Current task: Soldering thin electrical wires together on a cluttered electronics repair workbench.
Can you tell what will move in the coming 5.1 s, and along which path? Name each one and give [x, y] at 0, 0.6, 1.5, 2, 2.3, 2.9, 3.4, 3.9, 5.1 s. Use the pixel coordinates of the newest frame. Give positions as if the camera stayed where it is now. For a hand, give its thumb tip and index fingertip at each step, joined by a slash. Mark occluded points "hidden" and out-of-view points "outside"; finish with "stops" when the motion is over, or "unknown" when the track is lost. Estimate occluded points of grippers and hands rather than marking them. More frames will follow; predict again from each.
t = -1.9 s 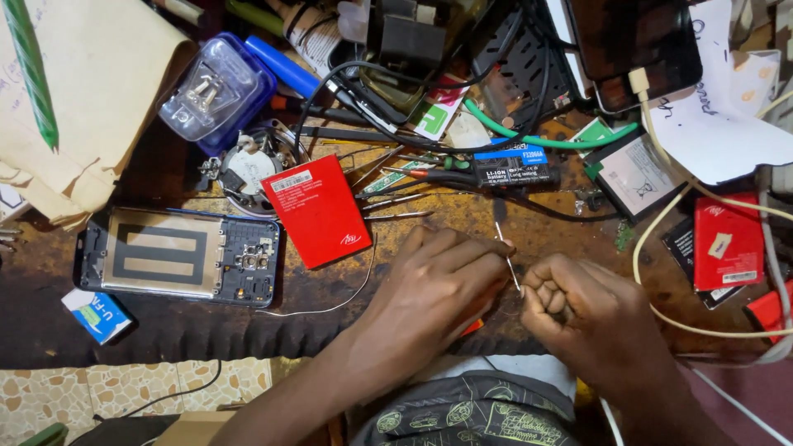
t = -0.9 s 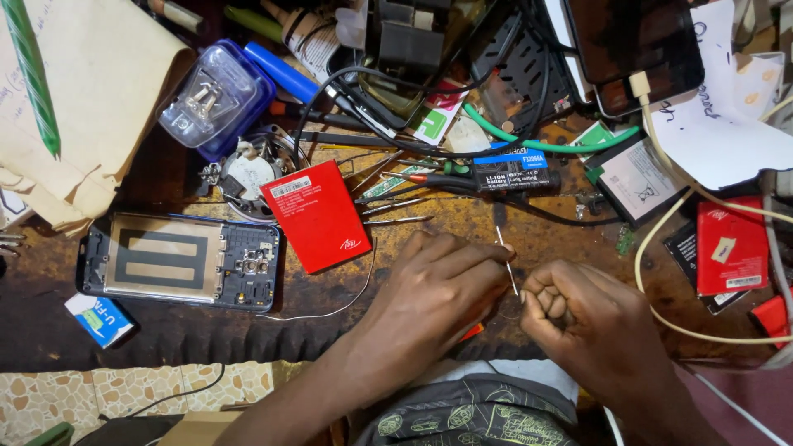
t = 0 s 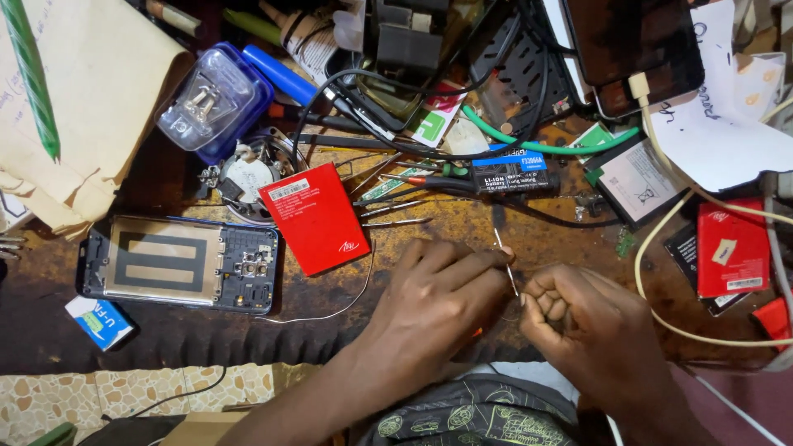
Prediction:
left hand: [493, 333]/[505, 286] [501, 299]/[503, 285] [510, 288]/[513, 277] [510, 285]/[511, 279] [509, 285]/[513, 275] [521, 339]/[516, 285] [484, 316]/[510, 281] [488, 305]/[509, 284] [486, 309]/[496, 295]

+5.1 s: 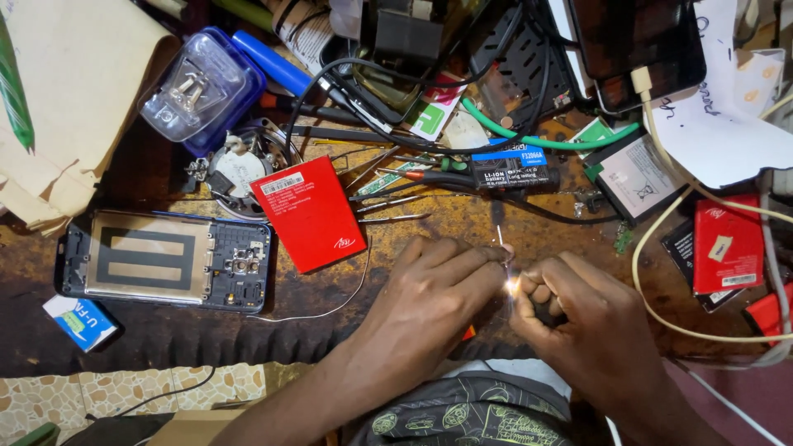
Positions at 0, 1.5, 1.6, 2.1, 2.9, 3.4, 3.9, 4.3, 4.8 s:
left hand: [487, 305]/[497, 290] [483, 329]/[505, 285] [465, 347]/[503, 280] [483, 320]/[502, 287] [479, 336]/[501, 285] [478, 348]/[505, 283] [485, 349]/[503, 290] [500, 329]/[505, 293] [504, 365]/[511, 293]
right hand: [527, 291]/[535, 301] [528, 290]/[538, 306] [532, 287]/[546, 307] [531, 292]/[531, 303] [529, 292]/[531, 302] [527, 293]/[532, 300] [529, 297]/[533, 301] [531, 295]/[533, 302] [533, 289]/[548, 311]

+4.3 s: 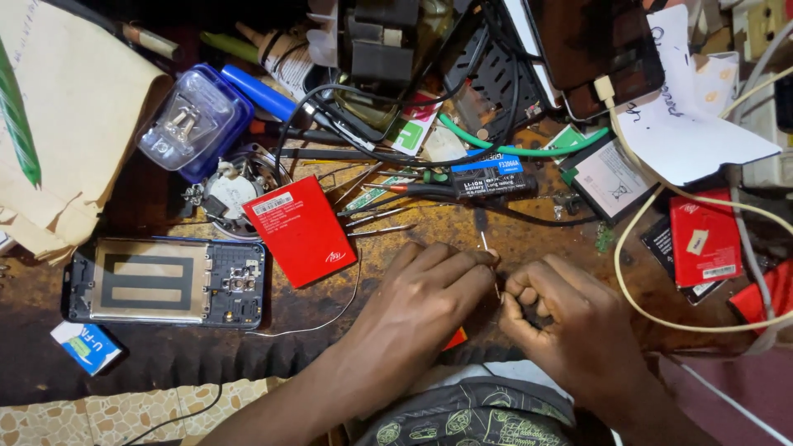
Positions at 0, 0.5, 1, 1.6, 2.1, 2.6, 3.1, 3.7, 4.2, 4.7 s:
left hand: [483, 331]/[486, 296] [491, 366]/[492, 295] [495, 341]/[498, 286] [477, 311]/[483, 297] [478, 312]/[491, 290] [473, 305]/[486, 297] [472, 317]/[483, 303] [476, 332]/[495, 297] [472, 305]/[481, 311] [468, 296]/[475, 303]
right hand: [516, 297]/[517, 303] [517, 291]/[532, 312] [515, 295]/[528, 307] [515, 301]/[519, 308] [515, 301]/[519, 307] [514, 301]/[516, 305] [516, 299]/[523, 312] stops

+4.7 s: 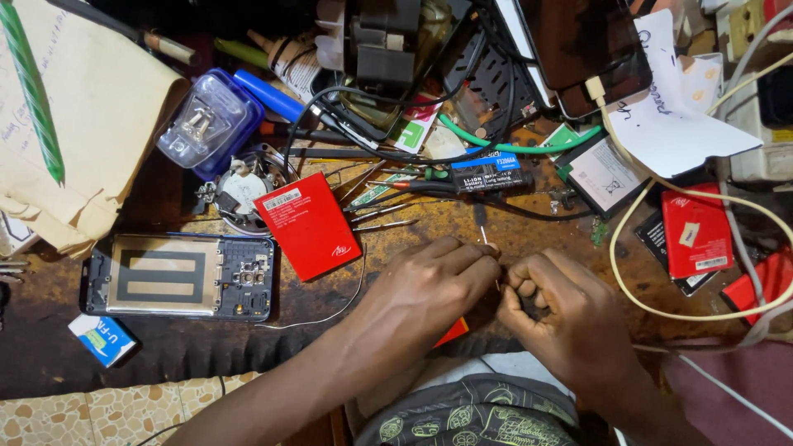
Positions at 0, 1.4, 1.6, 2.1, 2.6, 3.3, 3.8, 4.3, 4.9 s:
left hand: [469, 284]/[476, 290] [471, 287]/[474, 281] [474, 285]/[481, 273] [480, 288]/[481, 276] [476, 286]/[485, 276] [477, 284]/[485, 274] stops

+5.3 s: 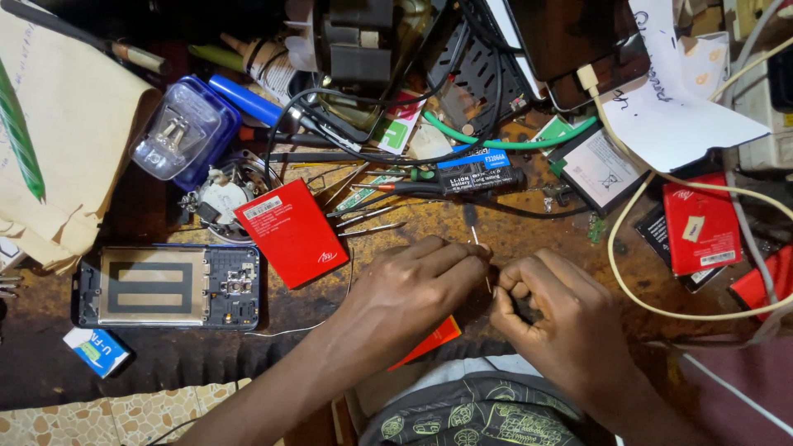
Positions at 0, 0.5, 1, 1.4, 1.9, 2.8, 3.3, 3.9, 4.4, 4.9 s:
thin white LED strip: [482, 260] [481, 259] [479, 260] [477, 262] [477, 259] [479, 257] [484, 271] [493, 293] [478, 282] [473, 283]
thin electrical wire leads: [493, 291] [493, 292] [497, 298] [489, 304] [492, 310] [474, 315] [497, 316] [498, 307] [485, 311] [474, 306]
left hand: [463, 282]/[471, 271] [460, 278]/[474, 273] [472, 290]/[477, 286] [464, 288]/[476, 284] [464, 297]/[470, 286] [456, 284]/[469, 274] [471, 294]/[475, 280] [476, 314]/[475, 299] [465, 307]/[458, 302] [464, 313]/[451, 313]
right hand: [508, 290]/[511, 299] [511, 289]/[512, 298] [518, 295]/[516, 304] [512, 299]/[506, 306] [513, 303]/[514, 305] [482, 313]/[487, 312] [517, 306]/[516, 305] [515, 307]/[505, 301] [478, 316]/[479, 293] [471, 308]/[478, 302]

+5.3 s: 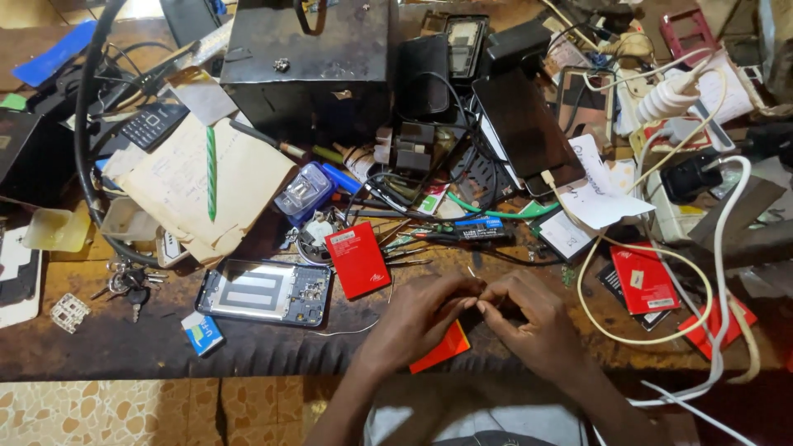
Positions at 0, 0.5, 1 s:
thin electrical wire leads: [480, 302] [497, 310] [496, 317]
right hand: [482, 302]/[486, 302] [506, 306]/[506, 299] [509, 317]/[507, 313]

